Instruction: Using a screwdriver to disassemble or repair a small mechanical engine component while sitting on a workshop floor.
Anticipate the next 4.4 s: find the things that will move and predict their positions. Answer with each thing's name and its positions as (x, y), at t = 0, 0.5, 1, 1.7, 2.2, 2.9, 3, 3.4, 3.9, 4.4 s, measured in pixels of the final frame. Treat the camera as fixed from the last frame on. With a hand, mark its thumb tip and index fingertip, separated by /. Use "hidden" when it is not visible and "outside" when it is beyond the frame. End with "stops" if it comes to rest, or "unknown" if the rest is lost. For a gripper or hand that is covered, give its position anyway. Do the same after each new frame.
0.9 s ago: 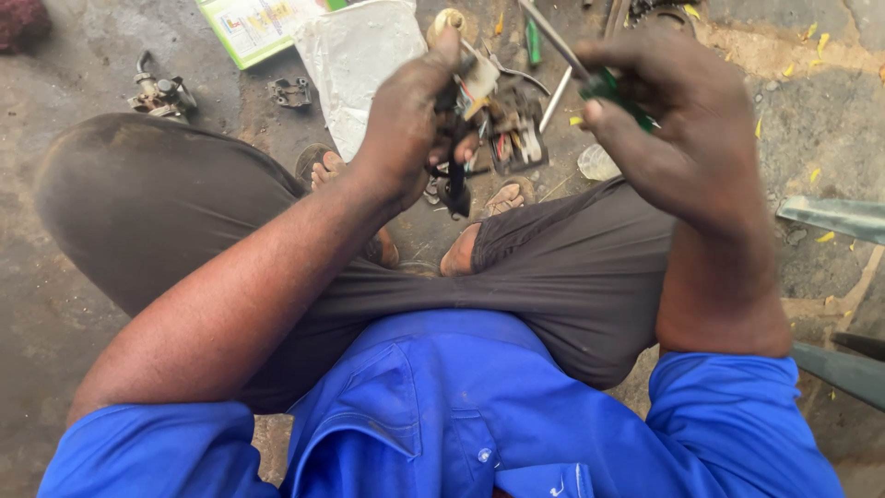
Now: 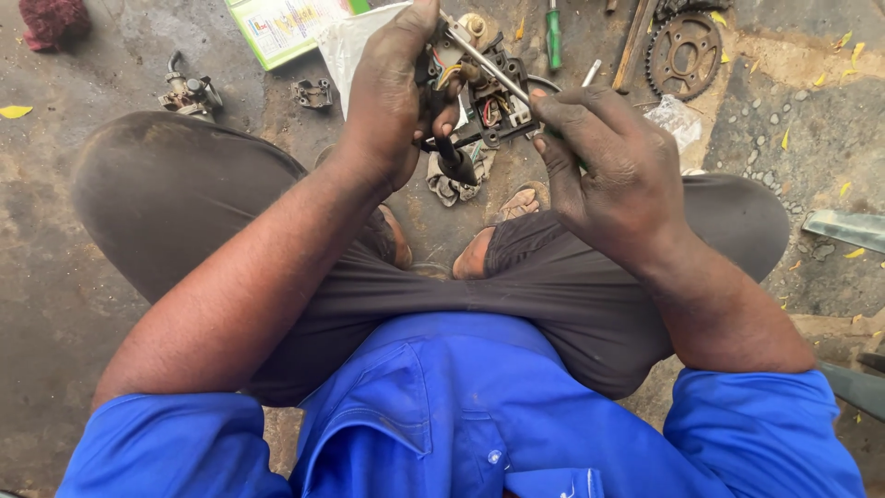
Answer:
black handlebar switch assembly with wires: (473, 97) (491, 92) (496, 133) (475, 111) (487, 80) (475, 72) (473, 75) (468, 70) (465, 60) (465, 67)
green-handled screwdriver: (523, 97) hidden hidden hidden hidden (494, 130) stops
dark-handled flat blade knife: hidden hidden hidden hidden outside (525, 54) (510, 57) (495, 42) (485, 32) (483, 41)
left hand: (419, 1)/(455, 40) (434, 14)/(462, 51) (482, 59)/(487, 93) (468, 14)/(482, 80) outside/(489, 48) outside/(470, 27) outside/(462, 22) outside/(460, 18) stops
right hand: (537, 137)/(541, 112) (632, 56)/(632, 58) unknown

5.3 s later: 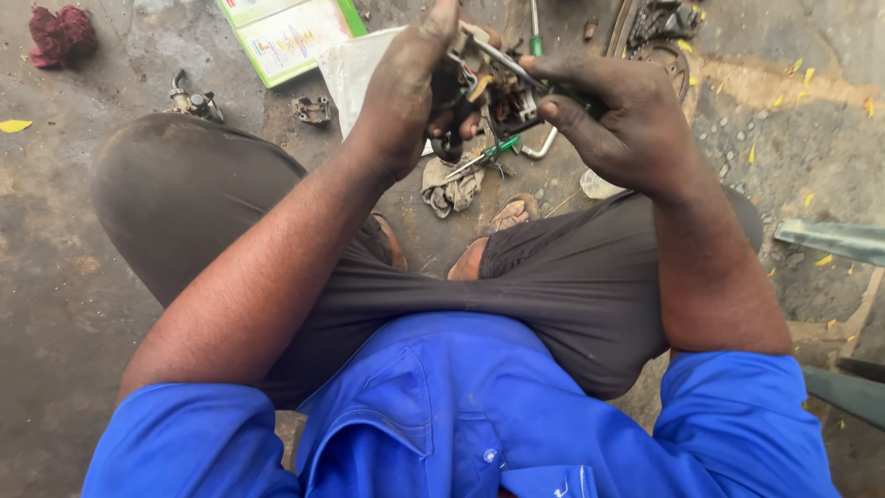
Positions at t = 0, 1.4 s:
dark-handled flat blade knife: (523, 73) (511, 89)
left hand: outside/(486, 45) outside/(472, 69)
right hand: (541, 104)/(536, 61) (530, 127)/(527, 85)

